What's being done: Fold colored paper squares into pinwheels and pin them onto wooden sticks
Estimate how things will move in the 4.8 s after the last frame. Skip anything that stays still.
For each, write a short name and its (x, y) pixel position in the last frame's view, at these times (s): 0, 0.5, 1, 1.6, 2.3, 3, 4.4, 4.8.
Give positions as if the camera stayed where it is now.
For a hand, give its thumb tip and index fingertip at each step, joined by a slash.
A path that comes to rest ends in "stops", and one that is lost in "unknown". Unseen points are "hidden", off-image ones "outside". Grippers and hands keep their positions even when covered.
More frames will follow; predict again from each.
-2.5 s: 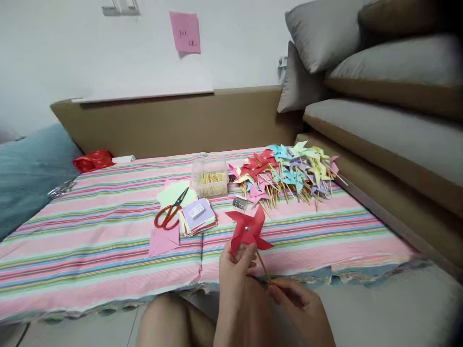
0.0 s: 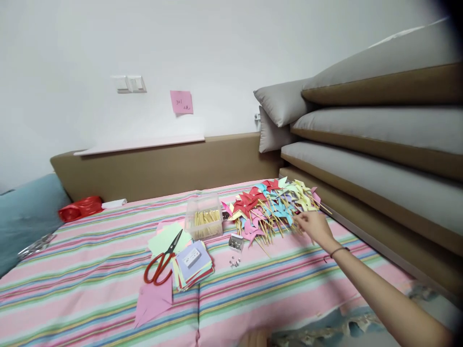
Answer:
purple paper square: (195, 263) (195, 263) (195, 263) (195, 263) (195, 263) (200, 260) (220, 231) (219, 242)
right hand: (294, 217)/(298, 228) outside outside outside (263, 329)/(261, 333) (207, 260)/(209, 253) (227, 243)/(229, 242) (235, 241)/(233, 246)

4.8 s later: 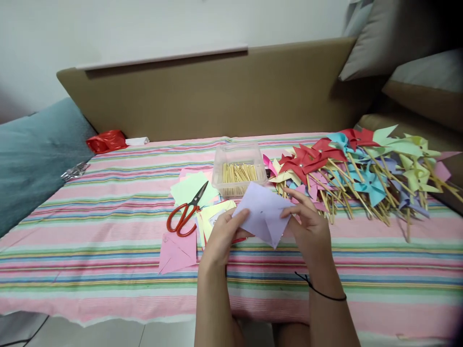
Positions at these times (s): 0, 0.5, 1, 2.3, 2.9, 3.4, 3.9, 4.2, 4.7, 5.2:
left hand: (250, 209)/(255, 212) (252, 210)/(252, 210) (247, 214)/(245, 216) (261, 212)/(251, 204) (262, 212)/(254, 202) (263, 214)/(253, 201) (264, 217)/(255, 202) (257, 210)/(249, 202) (247, 210)/(252, 203) (261, 211)/(256, 207)
right hand: (285, 213)/(281, 221) (278, 204)/(278, 206) (283, 206)/(283, 209) (279, 208)/(275, 203) (270, 211)/(272, 206) (268, 213)/(272, 208) (266, 214)/(276, 199) stops

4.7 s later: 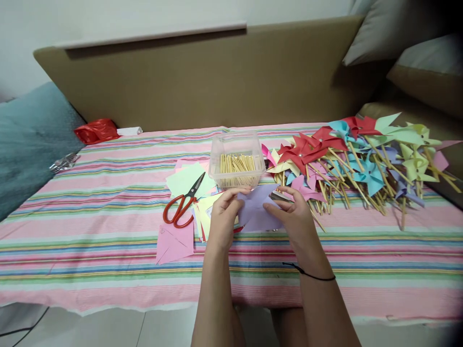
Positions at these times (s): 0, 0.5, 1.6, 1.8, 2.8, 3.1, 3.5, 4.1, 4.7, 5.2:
left hand: (244, 200)/(249, 193) (259, 201)/(253, 197) (258, 200)/(251, 193) (256, 198)/(258, 200) (256, 201)/(245, 189) stops
right hand: (263, 201)/(277, 189) (262, 202)/(275, 189) (261, 202)/(273, 189) (261, 202)/(274, 189) (259, 204)/(272, 188) (258, 205)/(271, 188) stops

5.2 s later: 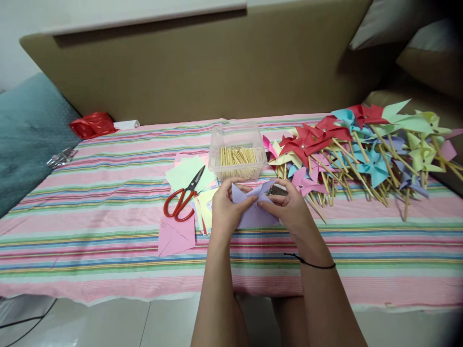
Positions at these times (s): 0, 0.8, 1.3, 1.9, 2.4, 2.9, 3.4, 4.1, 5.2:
left hand: (256, 197)/(246, 181) (257, 197)/(246, 181) (257, 198)/(246, 181) (245, 185)/(234, 178) (243, 199)/(253, 196) (251, 197)/(251, 201) (260, 197)/(255, 200) (261, 196)/(238, 187) (258, 196)/(234, 187)
right hand: (258, 201)/(269, 183) (257, 201)/(268, 184) (257, 201)/(268, 183) (261, 195)/(278, 182) (268, 192)/(279, 181) (263, 195)/(276, 181) (263, 195)/(277, 182) (261, 196)/(276, 182) (259, 196)/(274, 177)

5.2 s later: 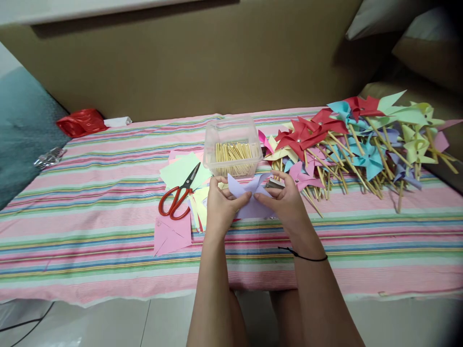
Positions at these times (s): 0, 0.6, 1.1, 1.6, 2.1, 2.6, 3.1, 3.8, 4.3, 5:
purple paper square: (252, 195) (246, 193) (232, 184) (239, 183) (244, 182) (245, 183) (250, 182) (252, 198) (252, 199) (237, 190)
left hand: (253, 192)/(229, 183) (247, 191)/(224, 181) (228, 180)/(208, 182) (239, 181)/(216, 180) (244, 183)/(220, 180) (246, 182)/(222, 179) (251, 183)/(223, 177) (253, 196)/(233, 180) (254, 198)/(235, 182) (236, 189)/(214, 182)
right hand: (255, 192)/(269, 173) (258, 188)/(272, 172) (256, 185)/(258, 183) (247, 186)/(255, 187) (247, 184)/(247, 184) (248, 184)/(249, 189) (251, 182)/(255, 194) (253, 195)/(266, 208) (253, 197)/(259, 208) (267, 211)/(262, 211)

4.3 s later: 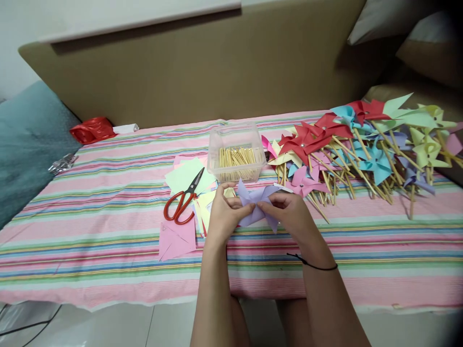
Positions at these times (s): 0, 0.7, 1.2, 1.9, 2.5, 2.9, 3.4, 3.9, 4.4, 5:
purple paper square: (257, 204) (241, 195) (243, 196) (241, 195) (246, 193) (248, 192) (250, 193) (252, 194) (250, 194) (228, 196)
small metal pin: hidden hidden (269, 203) (269, 192) (251, 197) (252, 196) (251, 195) (252, 196) (250, 196) (228, 197)
left hand: (258, 203)/(239, 187) (241, 194)/(219, 187) (243, 194)/(220, 186) (242, 193)/(219, 185) (246, 195)/(225, 184) (249, 195)/(227, 184) (252, 195)/(230, 183) (254, 196)/(233, 181) (253, 197)/(232, 183) (226, 197)/(209, 188)
right hand: (258, 202)/(264, 213) (272, 216)/(267, 215) (268, 207)/(268, 212) (270, 189)/(272, 192) (253, 197)/(253, 196) (254, 195)/(253, 194) (254, 194)/(269, 183) (255, 194)/(272, 178) (254, 196)/(269, 179) (247, 179)/(254, 168)

